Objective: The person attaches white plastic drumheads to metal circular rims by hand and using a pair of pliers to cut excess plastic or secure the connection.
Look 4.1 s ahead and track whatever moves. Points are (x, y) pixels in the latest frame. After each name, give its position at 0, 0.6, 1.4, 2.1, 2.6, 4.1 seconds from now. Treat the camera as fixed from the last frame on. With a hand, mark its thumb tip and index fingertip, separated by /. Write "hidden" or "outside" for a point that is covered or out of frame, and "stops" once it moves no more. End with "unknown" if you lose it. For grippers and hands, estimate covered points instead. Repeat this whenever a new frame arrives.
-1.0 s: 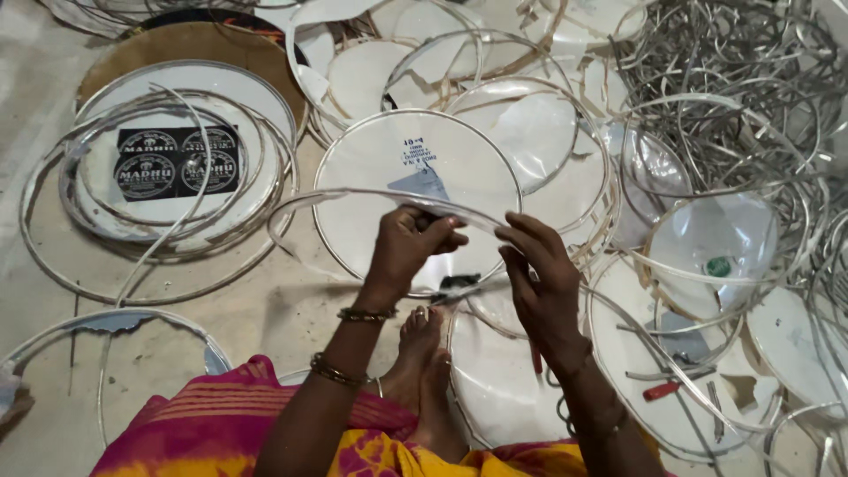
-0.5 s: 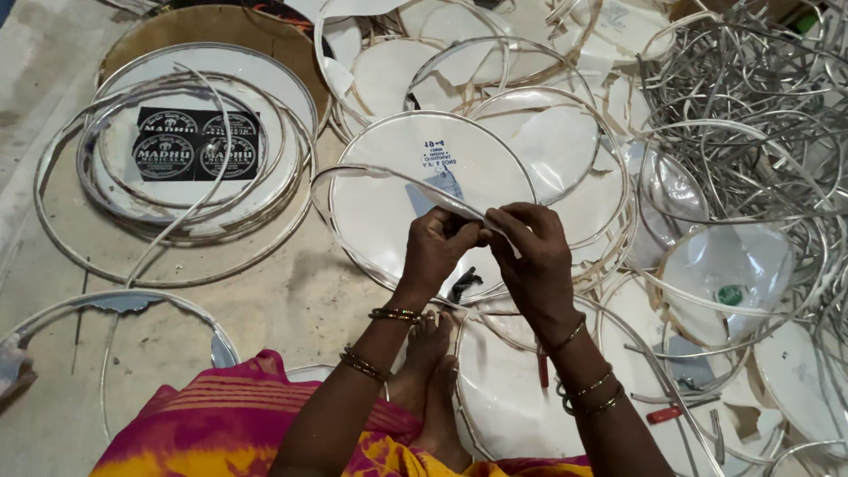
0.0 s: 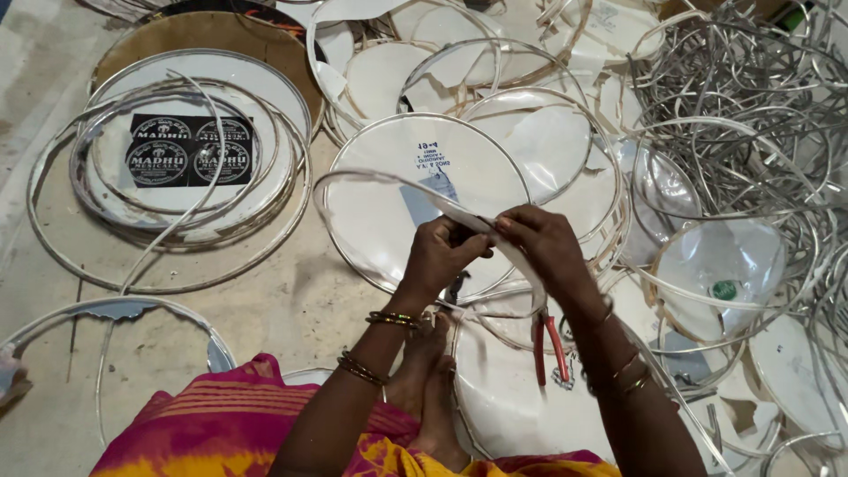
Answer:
white plastic drumhead edge ring: (435, 225) (476, 221) (577, 232) (565, 351) (568, 342) hidden
long curved metal rim strip: (643, 351) (643, 351) (643, 351) (643, 351) (643, 351) outside
left hand: (484, 240)/(484, 235) (434, 205)/(473, 200) (343, 153)/(355, 131) (355, 169)/(368, 166) (425, 143)/(439, 154) (296, 187)/(300, 184)
right hand: (503, 223)/(496, 226) (535, 212)/(525, 222) (645, 270)/(635, 274) (679, 351)/(675, 368) (668, 344)/(663, 362) outside

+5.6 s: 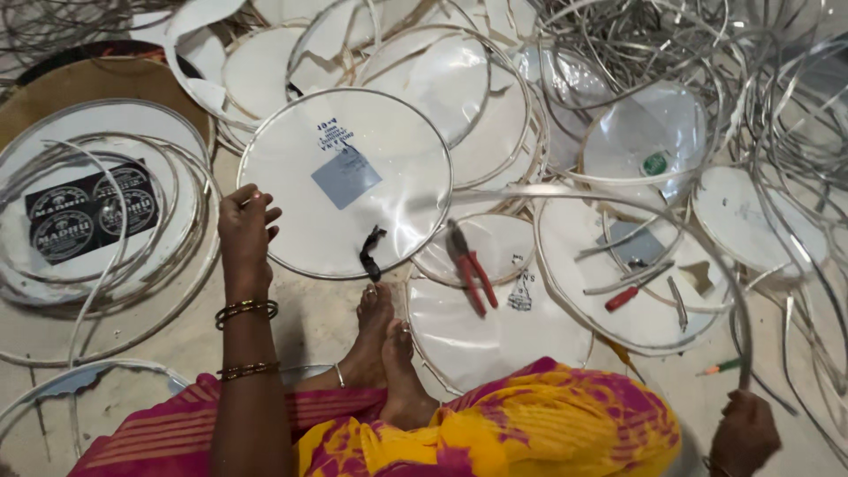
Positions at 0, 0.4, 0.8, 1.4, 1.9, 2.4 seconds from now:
long curved metal rim strip: (656, 212) (751, 9) (672, 89) (357, 194) (781, 2) hidden
left hand: (257, 194)/(256, 190) (259, 190)/(257, 184) (340, 218)/(329, 215) (391, 312)/(380, 280) (393, 319)/(376, 290) (384, 304)/(378, 283)
right hand: (747, 398)/(730, 397) (804, 367)/(790, 363) (790, 309)/(778, 312) (563, 255)/(554, 247) (731, 76)/(701, 79) (577, 128)/(583, 118)

